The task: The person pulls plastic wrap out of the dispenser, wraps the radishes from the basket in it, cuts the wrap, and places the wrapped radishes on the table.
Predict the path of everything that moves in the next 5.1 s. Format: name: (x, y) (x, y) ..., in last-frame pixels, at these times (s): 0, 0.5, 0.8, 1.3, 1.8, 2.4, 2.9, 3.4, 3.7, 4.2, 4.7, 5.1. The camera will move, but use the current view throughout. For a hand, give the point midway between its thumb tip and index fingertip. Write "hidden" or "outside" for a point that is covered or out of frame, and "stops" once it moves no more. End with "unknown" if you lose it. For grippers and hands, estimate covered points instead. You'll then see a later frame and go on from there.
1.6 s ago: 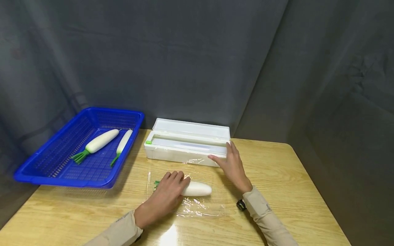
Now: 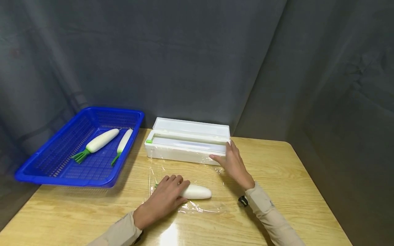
white radish with green leaves: (187, 191) (187, 191) (187, 192) (187, 193) (187, 193) (187, 193) (186, 189) (187, 187) (187, 186) stops
clear plastic wrap sheet: (187, 189) (187, 189) (187, 189) (187, 189) (187, 189) (187, 188) (188, 182) (188, 179) stops
left hand: (190, 195) (188, 194) (184, 195) (173, 202) (165, 215) (158, 206) (158, 190) (161, 180) (161, 179) (162, 177) (179, 187) (180, 189)
right hand: (222, 150) (222, 162) (221, 180) (220, 208) (223, 217) (226, 215) (225, 206) (226, 192) (225, 188) (222, 184) (221, 184) (220, 180)

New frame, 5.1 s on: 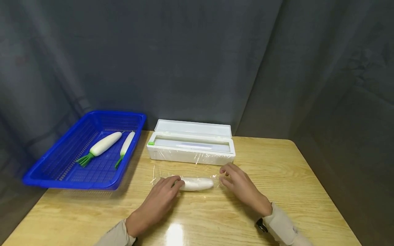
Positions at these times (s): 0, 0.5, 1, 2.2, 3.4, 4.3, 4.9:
white radish with green leaves: (190, 184) (189, 183) (188, 181) (187, 176) (189, 174) stops
clear plastic wrap sheet: (190, 178) (190, 177) (190, 175) (189, 172) (191, 171) stops
left hand: (182, 190) (183, 188) (179, 182) (179, 173) (187, 174) (185, 171) (176, 171)
right hand: (222, 180) (205, 188) (203, 183) (201, 179) (204, 178) (215, 175) (214, 176)

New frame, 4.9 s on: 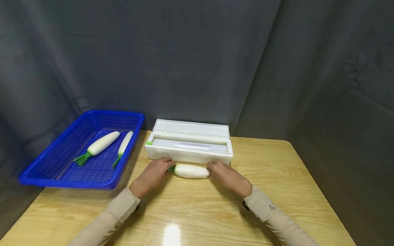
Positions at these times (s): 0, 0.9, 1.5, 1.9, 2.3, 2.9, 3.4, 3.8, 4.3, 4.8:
left hand: (174, 171) (168, 158) (157, 148) (153, 146) (152, 146) (153, 146) (153, 147) (153, 148) (153, 149) (152, 146)
right hand: (212, 176) (203, 171) (198, 166) (195, 165) (191, 162) (183, 155) (170, 149) (160, 147) (149, 142) (149, 144)

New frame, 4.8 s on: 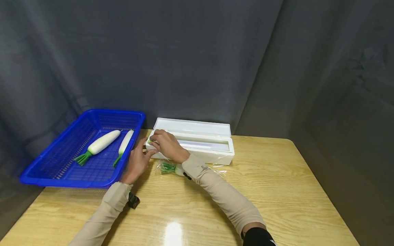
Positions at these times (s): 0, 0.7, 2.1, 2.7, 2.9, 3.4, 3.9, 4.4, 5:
green slide cutter: (150, 141) (151, 142) (164, 143) (172, 145) (175, 146) (187, 147) (196, 148) (202, 148) (207, 148)
right hand: (150, 143) (152, 143) (165, 146) (173, 147) (177, 147) (189, 149) (199, 151) (204, 151) (210, 151)

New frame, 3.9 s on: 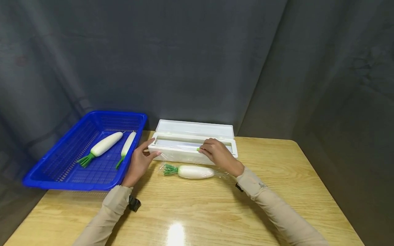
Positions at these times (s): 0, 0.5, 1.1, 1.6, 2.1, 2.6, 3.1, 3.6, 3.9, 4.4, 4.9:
green slide cutter: (198, 150) (204, 150) (210, 150) (214, 151) (219, 152) (228, 153) (233, 153) stops
left hand: (157, 146) (157, 146) (157, 145) (157, 146) (157, 146) (157, 146) (156, 145) (156, 145) (156, 145) (158, 149) (185, 170)
right hand: (201, 153) (206, 153) (213, 153) (217, 153) (222, 154) (232, 155) (238, 155) (238, 156) (231, 157) (208, 175) (202, 175)

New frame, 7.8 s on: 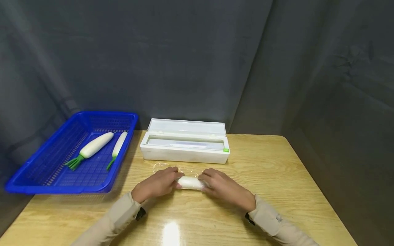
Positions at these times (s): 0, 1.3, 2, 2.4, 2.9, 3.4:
white radish with green leaves: (187, 182) (187, 178) (188, 175) (187, 175) (185, 173) (187, 171)
clear plastic wrap sheet: (188, 180) (188, 178) (189, 175) (188, 175) (186, 173) (188, 171)
left hand: (183, 186) (185, 179) (185, 176) (181, 174) (173, 179) (177, 172)
right hand: (202, 187) (215, 185) (217, 181) (216, 182) (204, 178) (201, 174)

